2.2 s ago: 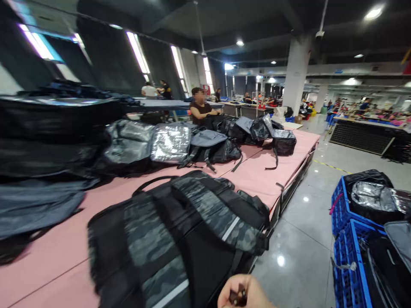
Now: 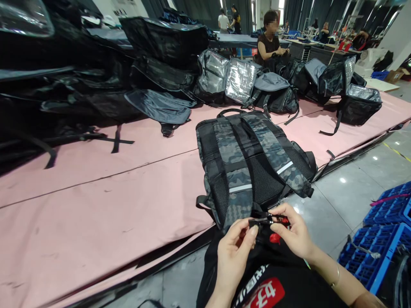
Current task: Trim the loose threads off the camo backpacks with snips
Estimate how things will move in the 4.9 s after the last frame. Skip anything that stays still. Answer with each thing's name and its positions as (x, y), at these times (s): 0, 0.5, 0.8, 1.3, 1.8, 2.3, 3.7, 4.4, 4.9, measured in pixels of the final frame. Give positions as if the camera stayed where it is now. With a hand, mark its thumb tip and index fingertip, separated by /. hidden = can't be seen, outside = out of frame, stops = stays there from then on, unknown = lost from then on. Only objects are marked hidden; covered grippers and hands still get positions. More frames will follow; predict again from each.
black thread snips with red ribbon: (272, 220) (275, 216) (269, 220) (281, 220) (276, 221) (278, 243) (266, 213) (269, 213) (311, 187)
left hand: (256, 230)/(255, 224) (250, 229)/(246, 222) (256, 230)/(254, 224) (265, 238)/(261, 222) (255, 237)/(257, 225) (248, 223)/(247, 219) (252, 224)/(253, 217) (255, 226)/(257, 221) (234, 225)/(235, 211)
right hand: (273, 222)/(271, 215) (277, 218)/(275, 211) (274, 223)/(269, 219) (264, 225)/(273, 229) (264, 220)/(270, 227) (267, 235)/(267, 236) (274, 217)/(269, 211) (278, 215)/(273, 213) (303, 187)/(306, 182)

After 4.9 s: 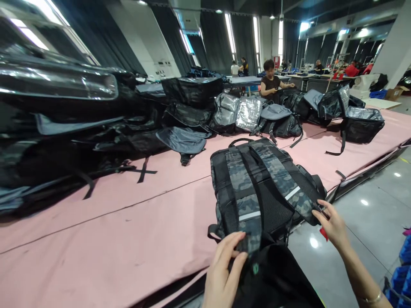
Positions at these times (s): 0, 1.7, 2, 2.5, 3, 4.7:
camo backpack: (262, 190) (271, 189) (268, 193) (261, 194) (247, 205) (232, 204)
black thread snips with red ribbon: (323, 212) (300, 236) (303, 241) (298, 240) (277, 265) (287, 256)
left hand: (245, 256)/(246, 240) (239, 235)/(234, 231) (222, 234)/(224, 229) outside (217, 293)/(222, 286) (206, 256)/(211, 232)
right hand: (314, 213)/(317, 206) (290, 233)/(287, 217) (292, 237)/(290, 226) (288, 231)/(287, 218) (264, 265)/(264, 255) (276, 264)/(279, 268)

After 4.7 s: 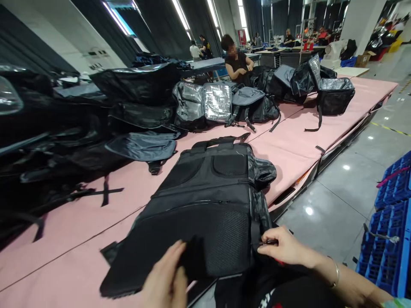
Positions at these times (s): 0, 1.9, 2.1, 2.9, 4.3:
camo backpack: (202, 210) (201, 216) (201, 221) (203, 219) (204, 220)
black thread snips with red ribbon: (270, 243) (285, 202) (281, 209) (257, 250) (263, 245)
left hand: (180, 272)/(181, 246) outside (216, 277)/(223, 273) (234, 269)/(241, 267) (234, 263)/(235, 263)
right hand: (259, 255)/(264, 256) (281, 202)/(277, 196) unknown

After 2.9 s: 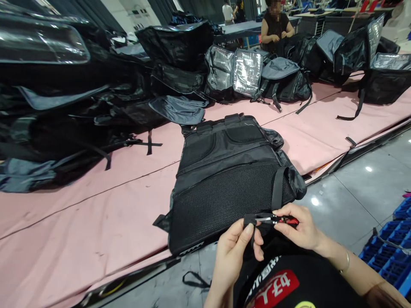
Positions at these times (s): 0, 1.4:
right hand: (275, 226)/(273, 218) (281, 221)/(278, 211)

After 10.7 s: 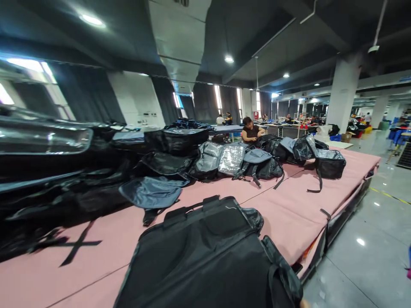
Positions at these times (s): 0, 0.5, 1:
camo backpack: hidden (226, 228) (256, 245)

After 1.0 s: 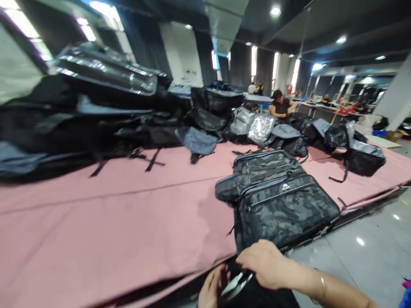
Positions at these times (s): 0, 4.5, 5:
camo backpack: (279, 198) (280, 211) (267, 182)
black thread snips with red ribbon: hidden (365, 206) (361, 219)
left hand: (221, 268)/(224, 268) (213, 217)/(202, 236) (203, 189)/(194, 206)
right hand: (252, 269)/(236, 266) (353, 202)/(355, 193) (346, 215)/(344, 208)

